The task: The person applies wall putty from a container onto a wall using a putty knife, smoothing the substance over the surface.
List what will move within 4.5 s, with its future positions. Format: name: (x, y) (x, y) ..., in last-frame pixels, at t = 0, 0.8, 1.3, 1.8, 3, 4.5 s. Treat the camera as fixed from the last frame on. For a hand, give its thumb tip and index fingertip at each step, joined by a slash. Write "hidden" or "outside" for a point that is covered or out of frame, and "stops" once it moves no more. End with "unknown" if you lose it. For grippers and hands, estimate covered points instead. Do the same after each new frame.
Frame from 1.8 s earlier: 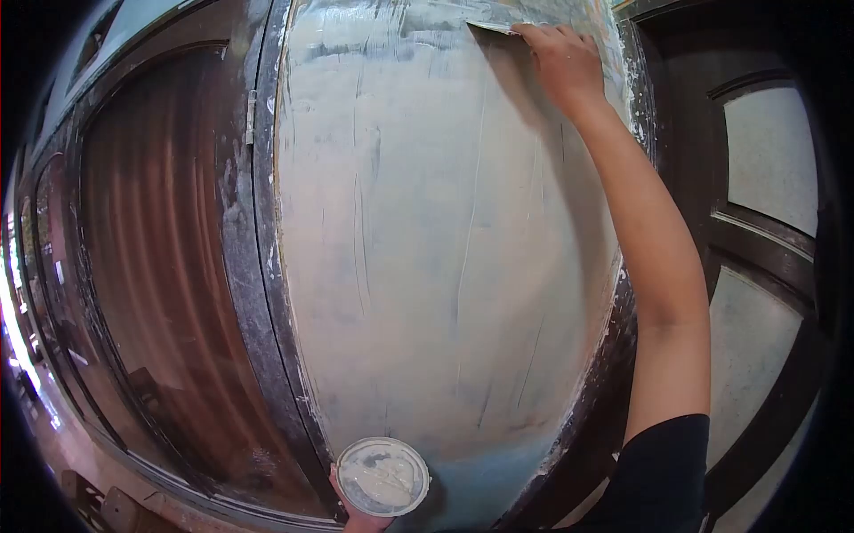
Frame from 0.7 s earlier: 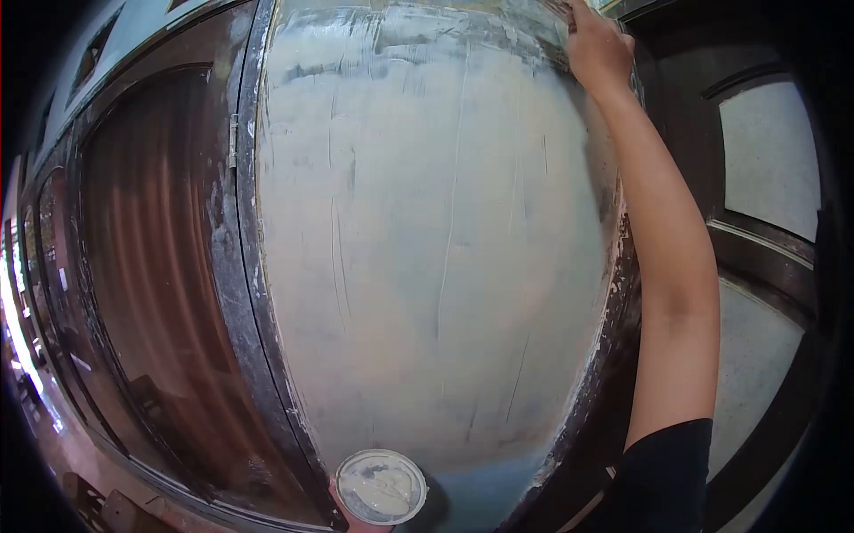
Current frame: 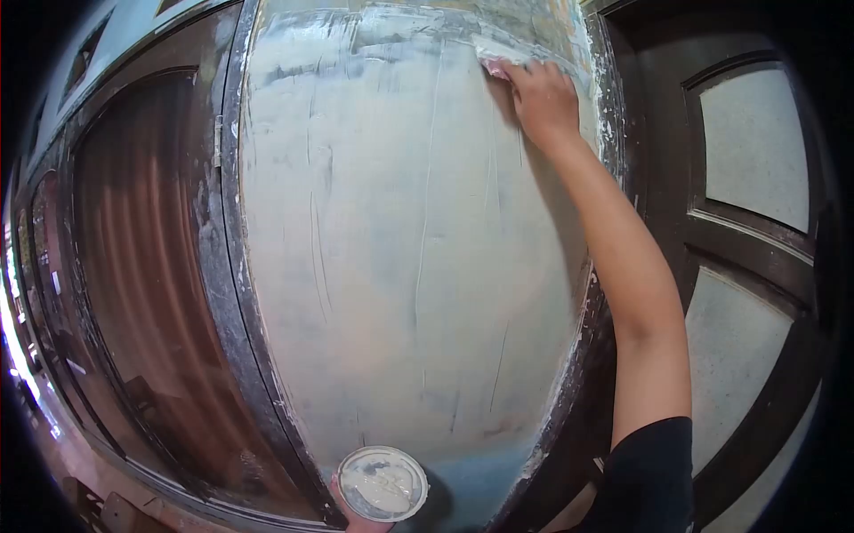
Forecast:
round container of white putty: hidden (365, 486) (342, 484) (322, 479) (300, 477) outside
red putty knife: (499, 63) (385, 63) (346, 36) (295, 39) (262, 68) (291, 371)
right hand: (518, 82)/(503, 67) (416, 77)/(401, 69) (380, 45)/(362, 39) (321, 49)/(299, 41) (269, 62)/(268, 60) (304, 398)/(294, 387)

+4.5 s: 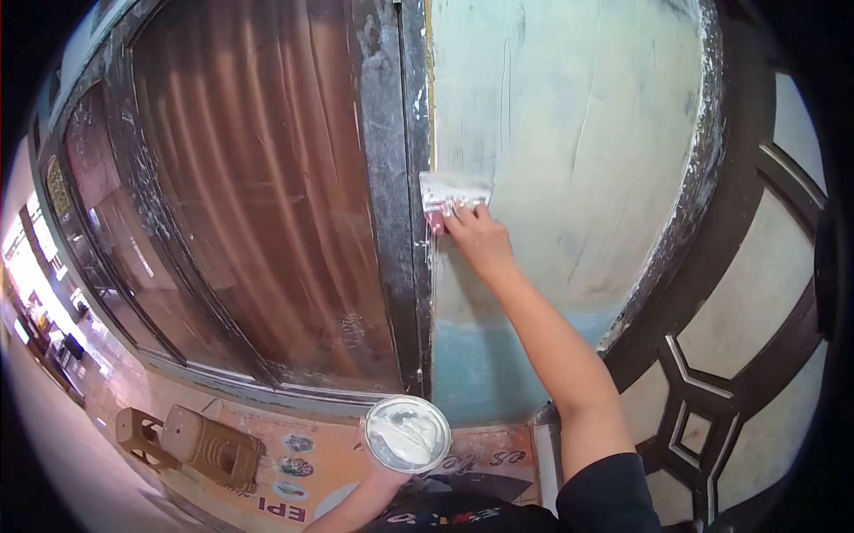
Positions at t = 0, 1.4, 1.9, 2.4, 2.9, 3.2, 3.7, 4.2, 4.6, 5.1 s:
round container of white putty: (407, 434) hidden (465, 419) (421, 371) (406, 368) (420, 374) (473, 403) (437, 406) (424, 409) (426, 412)
red putty knife: (451, 200) (526, 333) (504, 323) (530, 140) (503, 101) (486, 80) (459, 48) (470, 200) (471, 301) (470, 341)
right hand: (461, 229)/(454, 217) (537, 339)/(537, 325) (517, 329)/(513, 314) (549, 158)/(548, 144) outside outside (479, 67)/(476, 65) (482, 223)/(470, 206) (477, 321)/(469, 302) (476, 364)/(471, 348)

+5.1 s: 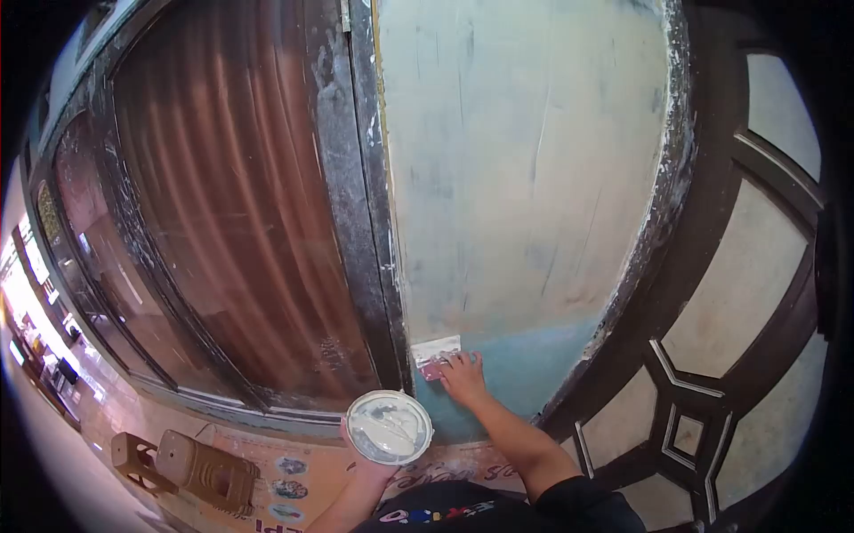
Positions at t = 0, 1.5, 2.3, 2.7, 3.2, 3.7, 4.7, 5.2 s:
round container of white putty: (388, 426) (416, 403) (471, 428) (447, 430) (429, 439) (434, 439) (446, 418) (452, 407)
red putty knife: (436, 356) outside (478, 125) (473, 254) (471, 348) (471, 348) outside (534, 45)
left hand: (339, 417)/(384, 396) (370, 398)/(409, 378) (429, 418)/(466, 402) (400, 420)/(442, 403) (382, 427)/(424, 410) (387, 428)/(430, 411) unknown
right hand: (444, 379)/(437, 362) outside (496, 143)/(488, 139) (486, 273)/(480, 266) (474, 371)/(470, 355) (476, 371)/(472, 355) outside (552, 65)/(542, 57)

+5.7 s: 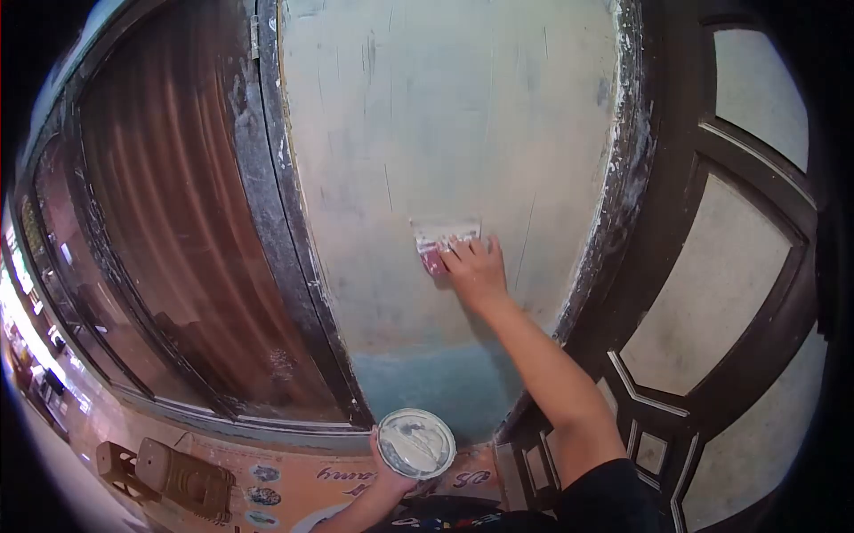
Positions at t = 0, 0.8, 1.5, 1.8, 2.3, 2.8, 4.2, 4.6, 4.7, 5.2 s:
round container of white putty: (415, 442) (399, 460) (390, 427) (392, 421) (417, 413) (459, 420) (426, 461) (446, 440) (450, 432) (446, 426)
red putty knife: (443, 245) (448, 357) (472, 284) (494, 230) (502, 138) (503, 45) (480, 352) (556, 194) (595, 85) (560, 22)
left hand: (371, 427)/(413, 416) (351, 449)/(393, 433) (347, 409)/(389, 400) (347, 404)/(389, 393) (372, 405)/(411, 387) (417, 412)/(452, 396) (381, 449)/(420, 434) (400, 431)/(438, 415) (405, 426)/(442, 408) (407, 414)/(440, 394)
right hand: (452, 266)/(446, 251) (455, 378)/(449, 363) (478, 290)/(481, 276) (501, 237)/(506, 226) outside (520, 66)/(509, 57) (491, 371)/(485, 356) (572, 218)/(569, 202) (606, 110)/(601, 92) (576, 39)/(567, 22)

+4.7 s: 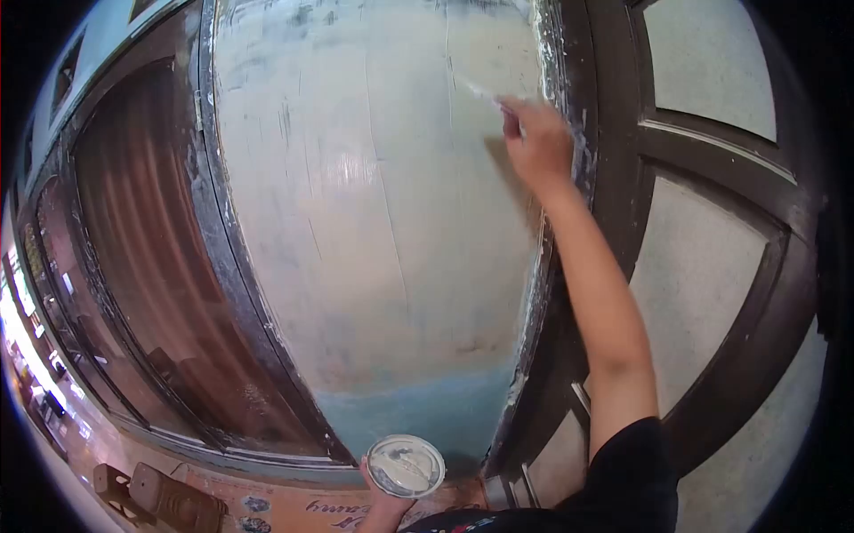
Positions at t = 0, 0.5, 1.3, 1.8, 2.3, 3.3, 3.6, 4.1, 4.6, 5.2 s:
round container of white putty: (406, 465) (405, 459) (410, 475) (408, 475) (411, 470) (430, 459) (428, 466) (412, 481) (416, 482) (416, 431)
red putty knife: (491, 99) (461, 42) (479, 285) (474, 377) (482, 295) (503, 144) (504, 217) (492, 348) (489, 378) (463, 367)
left hand: (360, 458)/(398, 442) (366, 447)/(400, 428) (367, 462)/(406, 451) (366, 463)/(405, 451) (367, 459)/(404, 445) (391, 445)/(428, 434) (387, 451)/(427, 441) (369, 469)/(408, 456) (372, 470)/(412, 456) (368, 424)/(403, 404)
right hand: (510, 122)/(499, 103) (480, 54)/(469, 39) (483, 306)/(476, 294) (477, 400)/(472, 387) (504, 313)/(496, 302) (516, 172)/(508, 149) (509, 247)/(505, 225) (492, 373)/(489, 355) (491, 401)/(486, 382) (474, 376)/(471, 367)

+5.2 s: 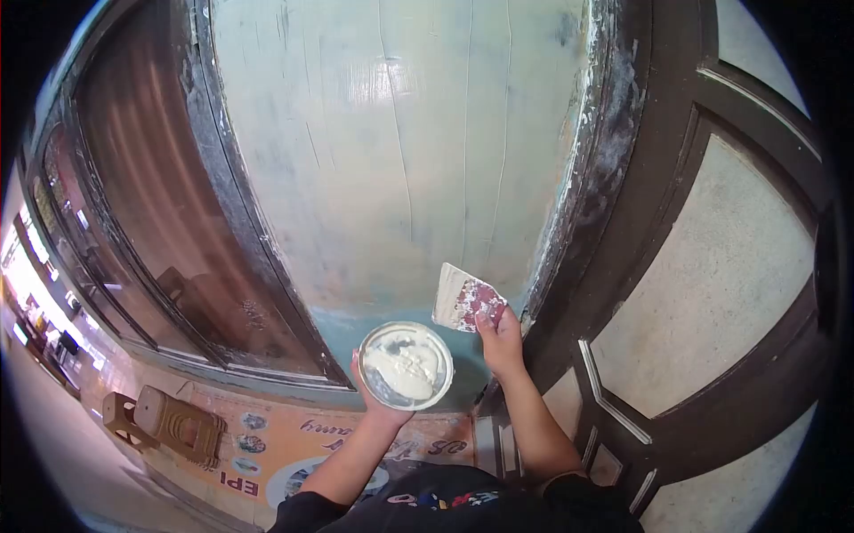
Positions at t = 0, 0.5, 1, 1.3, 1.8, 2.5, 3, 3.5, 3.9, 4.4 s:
round container of white putty: (406, 365) (417, 339) (390, 338) (352, 324) (337, 317) (354, 331) (351, 338) (342, 350) (319, 333) (300, 303)
red putty knife: (467, 300) (457, 306) (446, 282) (404, 301) (406, 286) (365, 306) (352, 313) (356, 323) (342, 302) (287, 117)
left hand: (354, 351)/(396, 332) (364, 327)/(406, 305) (340, 323)/(384, 305) (308, 307)/(349, 291) (294, 300)/(334, 283) (310, 318)/(349, 298) (309, 325)/(345, 305) (302, 336)/(340, 318) (279, 321)/(313, 301) (257, 295)/(291, 272)
right hand: (478, 311)/(476, 300) (472, 316)/(471, 306) (462, 289)/(460, 286) (426, 311)/(422, 301) (417, 295)/(417, 284) (376, 306)/(376, 291) (363, 314)/(359, 296) (361, 317)/(360, 309) (352, 304)/(356, 296) (320, 129)/(309, 106)

